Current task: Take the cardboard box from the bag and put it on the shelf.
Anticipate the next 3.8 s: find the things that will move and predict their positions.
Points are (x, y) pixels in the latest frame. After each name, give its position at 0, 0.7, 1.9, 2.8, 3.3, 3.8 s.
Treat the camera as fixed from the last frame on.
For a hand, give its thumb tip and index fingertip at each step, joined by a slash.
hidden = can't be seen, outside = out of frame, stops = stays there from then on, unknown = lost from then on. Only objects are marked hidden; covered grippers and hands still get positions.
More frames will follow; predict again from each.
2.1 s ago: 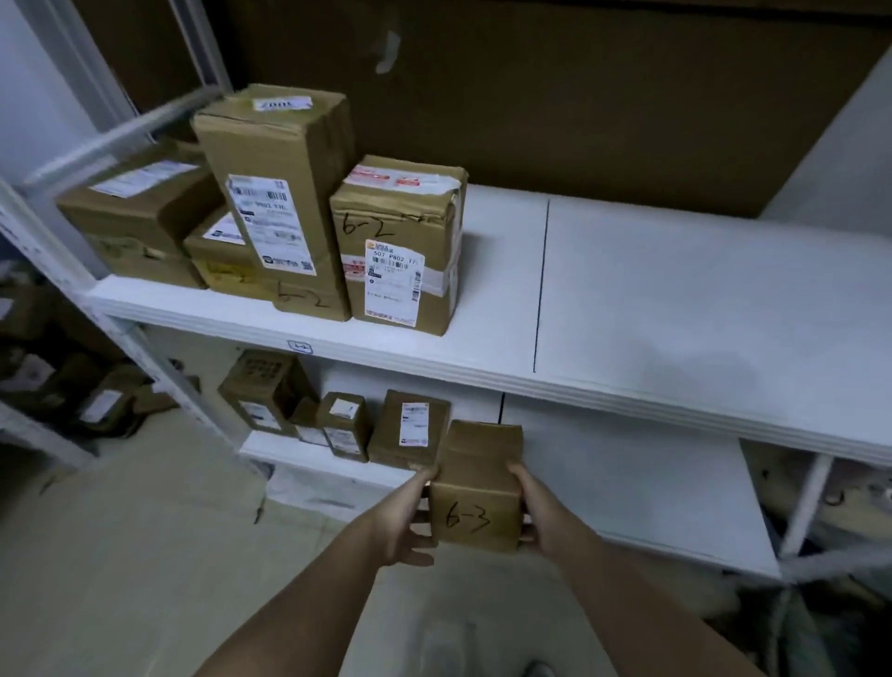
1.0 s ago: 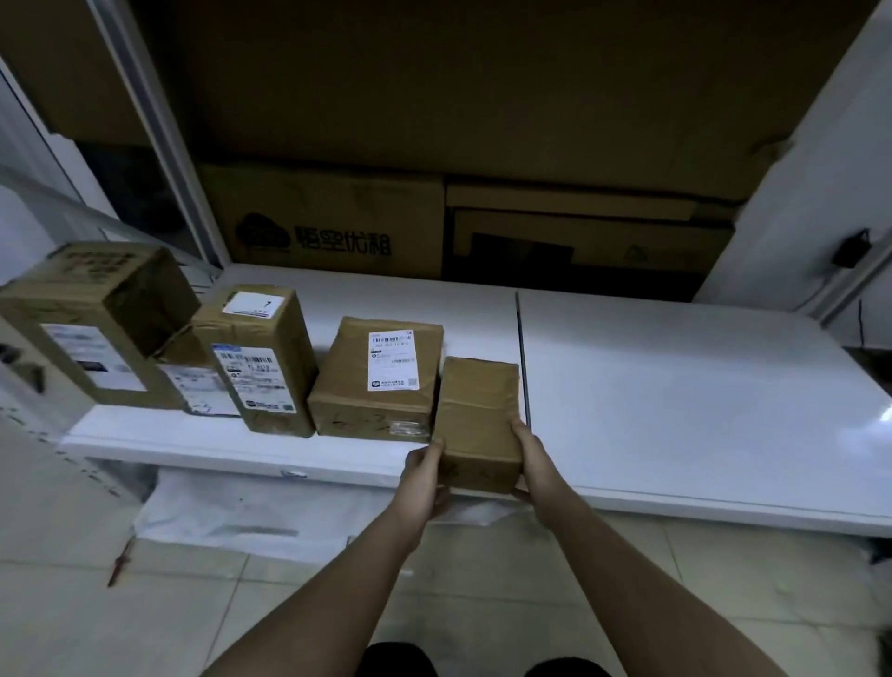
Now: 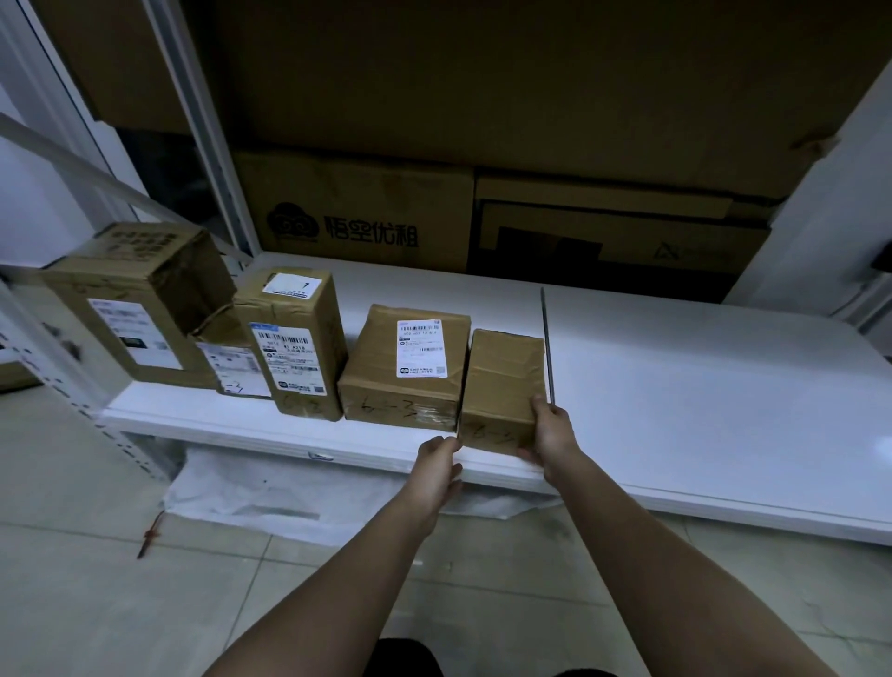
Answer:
left hand: (456, 438)/(457, 437) (459, 436)/(455, 432) (684, 310)/(657, 359) unknown
right hand: (538, 394)/(538, 405) (543, 396)/(540, 396) (875, 350)/(824, 389) unknown

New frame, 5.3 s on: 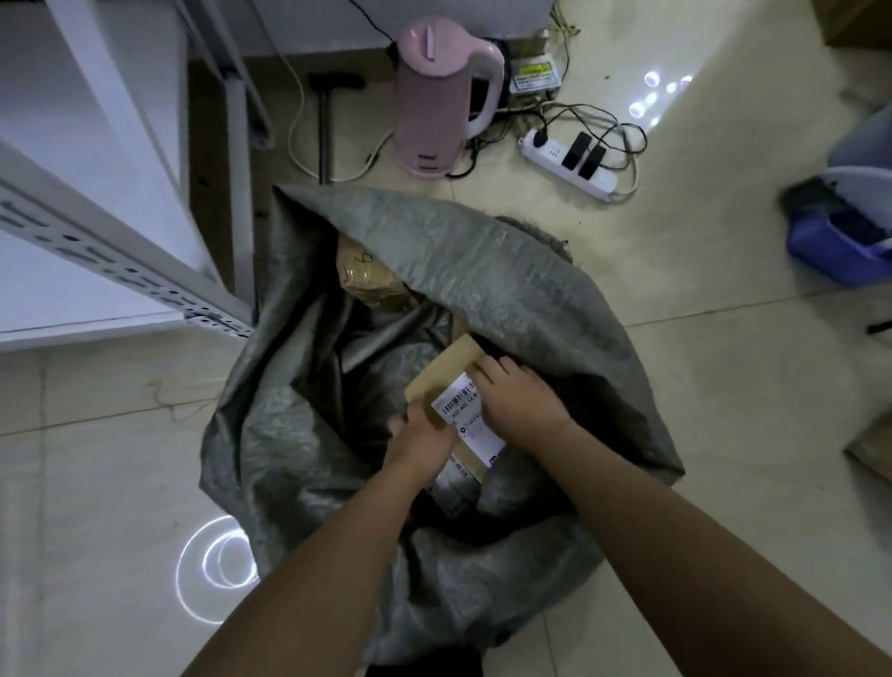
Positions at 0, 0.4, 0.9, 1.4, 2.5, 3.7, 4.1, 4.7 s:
taped cardboard box marked 6-1: (457, 405) (452, 417) (314, 518) hidden hidden hidden hidden hidden
left hand: (452, 422)/(419, 400) (406, 396)/(433, 409) (64, 502)/(197, 527) unknown
right hand: (486, 397)/(472, 359) (470, 404)/(494, 383) (426, 416)/(446, 432) unknown

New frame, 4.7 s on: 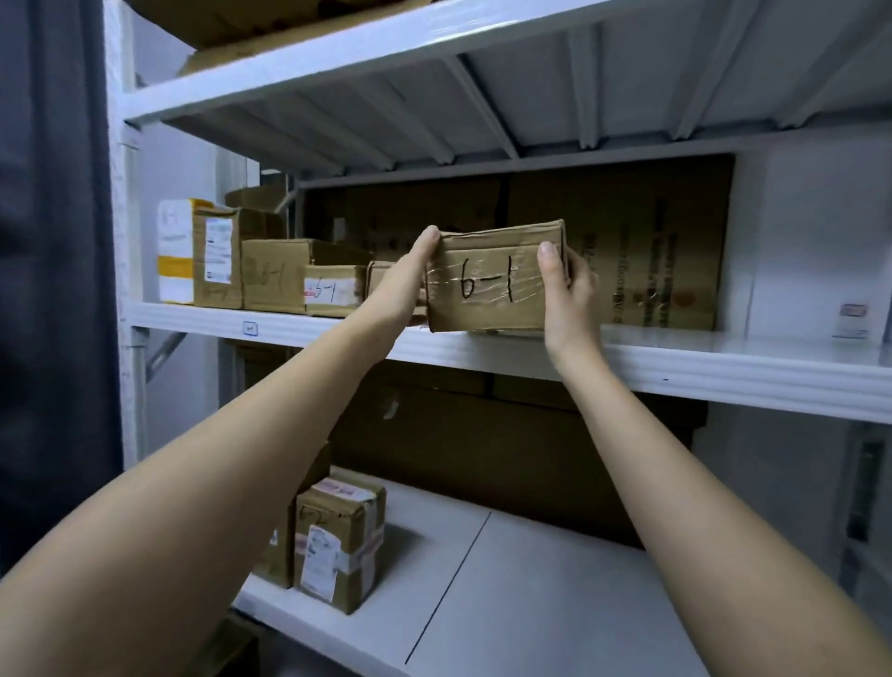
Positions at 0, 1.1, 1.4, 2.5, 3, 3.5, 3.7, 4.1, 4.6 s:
taped cardboard box marked 6-1: (495, 278) (444, 291) (446, 291) (445, 292) hidden hidden hidden hidden hidden
left hand: (439, 229)/(454, 256) (404, 247)/(426, 250) (397, 253)/(407, 278) (469, 398)/(481, 369) outside outside outside outside outside
right hand: (547, 245)/(551, 247) (494, 268)/(521, 251) (484, 272)/(520, 249) (532, 392)/(549, 371) outside outside outside outside unknown

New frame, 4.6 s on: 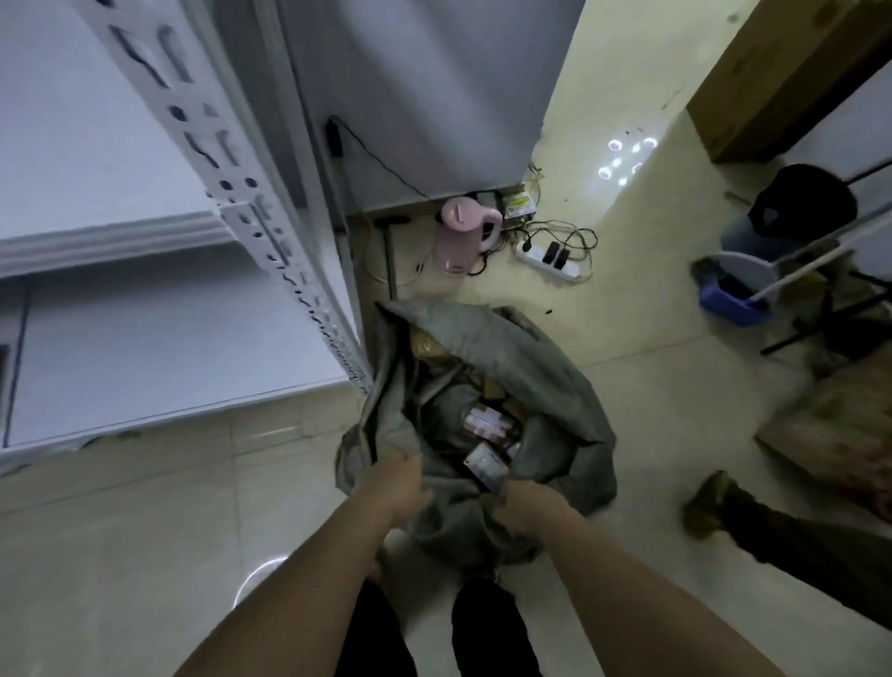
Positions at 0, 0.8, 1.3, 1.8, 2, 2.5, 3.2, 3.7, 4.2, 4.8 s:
small cardboard box with a white shipping label: (485, 465) (476, 458) (467, 420) (470, 390) (495, 362) (483, 388) (18, 506) outside outside outside
left hand: (434, 484)/(416, 458) (469, 454)/(463, 441) (472, 440)/(444, 422) (448, 368)/(437, 387) (455, 359)/(458, 393) (424, 349)/(426, 386) outside outside outside outside
right hand: (489, 500)/(502, 490) (484, 469)/(492, 444) (453, 449)/(493, 404) (514, 371)/(506, 375) (560, 322)/(528, 333) (499, 312)/(474, 339) (57, 453)/(44, 472) outside outside outside

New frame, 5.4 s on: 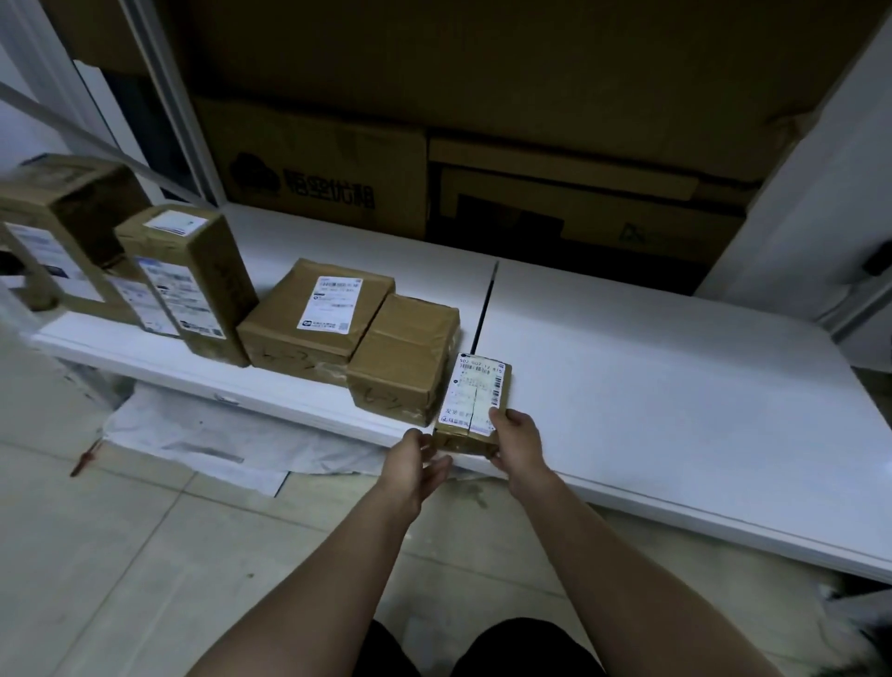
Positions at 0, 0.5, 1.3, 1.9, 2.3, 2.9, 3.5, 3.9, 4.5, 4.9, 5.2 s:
small cardboard box with a white shipping label: (472, 403) (472, 388) (474, 376) stops
left hand: (420, 435)/(438, 438) (412, 415)/(417, 421) (420, 414)/(422, 422) (530, 424)/(537, 434) (756, 546)/(757, 554) outside outside outside outside outside outside
right hand: (491, 410)/(484, 414) (492, 393)/(484, 404) (493, 389)/(485, 387) (617, 426)/(602, 431) outside outside outside outside outside outside outside

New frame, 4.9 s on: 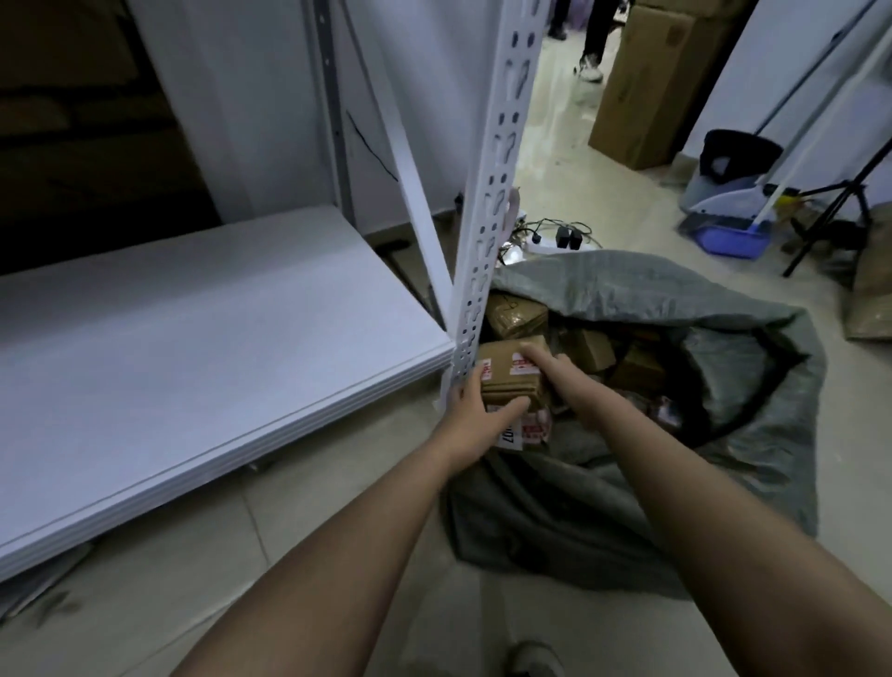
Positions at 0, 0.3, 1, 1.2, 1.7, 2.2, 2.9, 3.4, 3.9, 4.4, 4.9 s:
small cardboard box with red and white tape: (513, 389) (383, 425) (46, 424) outside outside outside outside outside outside stops
left hand: (526, 394)/(483, 358) (316, 380)/(344, 381) (6, 505)/outside outside outside outside outside outside outside outside (143, 516)/(179, 502)
right hand: (517, 342)/(535, 364) (409, 365)/(396, 414) (142, 365)/(98, 387) (106, 373)/(75, 384) outside outside outside outside outside outside (322, 419)/(317, 449)

